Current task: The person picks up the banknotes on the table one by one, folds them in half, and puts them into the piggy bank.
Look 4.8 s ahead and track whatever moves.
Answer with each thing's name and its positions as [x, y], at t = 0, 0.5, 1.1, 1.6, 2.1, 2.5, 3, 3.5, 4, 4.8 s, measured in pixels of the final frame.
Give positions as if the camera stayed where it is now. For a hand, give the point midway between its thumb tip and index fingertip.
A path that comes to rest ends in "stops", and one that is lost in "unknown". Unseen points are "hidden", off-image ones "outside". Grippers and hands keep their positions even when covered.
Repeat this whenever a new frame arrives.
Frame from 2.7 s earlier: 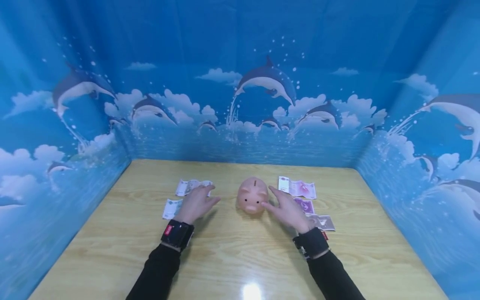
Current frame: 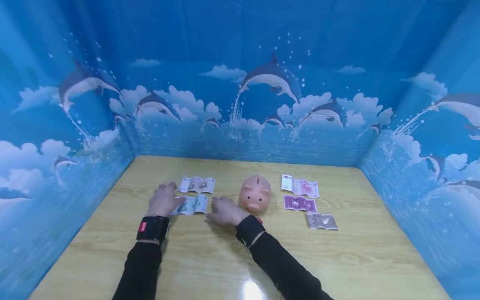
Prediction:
light blue banknote: [190, 205] [190, 205] [198, 206] [206, 198] [211, 189] [215, 189] [224, 189] stops
left hand: [179, 194] [178, 199] [186, 198] [196, 189] [199, 188] [203, 185] [214, 183] [220, 182] [219, 182] [220, 186]
right hand: [207, 207] [205, 206] [209, 208] [215, 198] [218, 192] [220, 187] [220, 188] [222, 187] stops

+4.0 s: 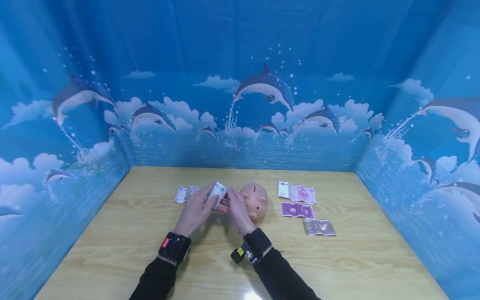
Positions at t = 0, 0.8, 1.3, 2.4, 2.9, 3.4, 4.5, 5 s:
left hand: [216, 190] [217, 194] [214, 191] [215, 192] [217, 194] [217, 195] [218, 199] [216, 201]

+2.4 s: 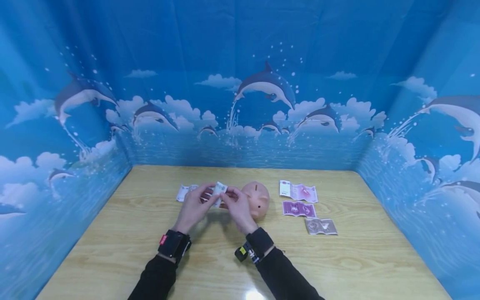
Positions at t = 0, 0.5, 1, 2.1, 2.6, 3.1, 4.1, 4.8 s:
left hand: [216, 191] [218, 193] [218, 194] [219, 198] [217, 200] [217, 201] [219, 199] [222, 201]

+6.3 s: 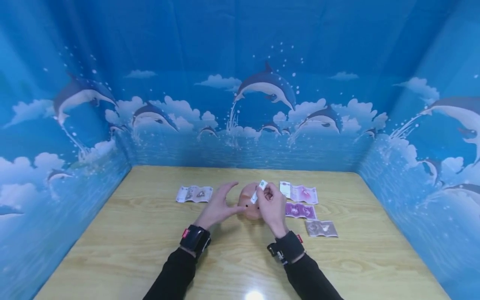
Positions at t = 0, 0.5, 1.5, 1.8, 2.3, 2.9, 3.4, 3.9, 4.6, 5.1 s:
light blue banknote: [259, 192] [261, 191] [261, 190] [261, 189] [262, 187] [262, 182] [260, 180] [258, 179] stops
left hand: [241, 195] [250, 196] [253, 196] stops

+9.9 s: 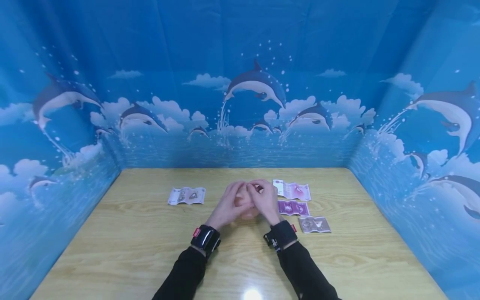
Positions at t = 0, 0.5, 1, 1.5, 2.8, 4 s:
pale brown and white banknote: [187, 196] [187, 196] [187, 196] [187, 196] [187, 196] [193, 208]
left hand: [248, 193] [247, 194] [233, 196] [218, 201] [194, 206] [187, 206]
right hand: [247, 185] [248, 185] [244, 186] [226, 197] [203, 214] [205, 217]

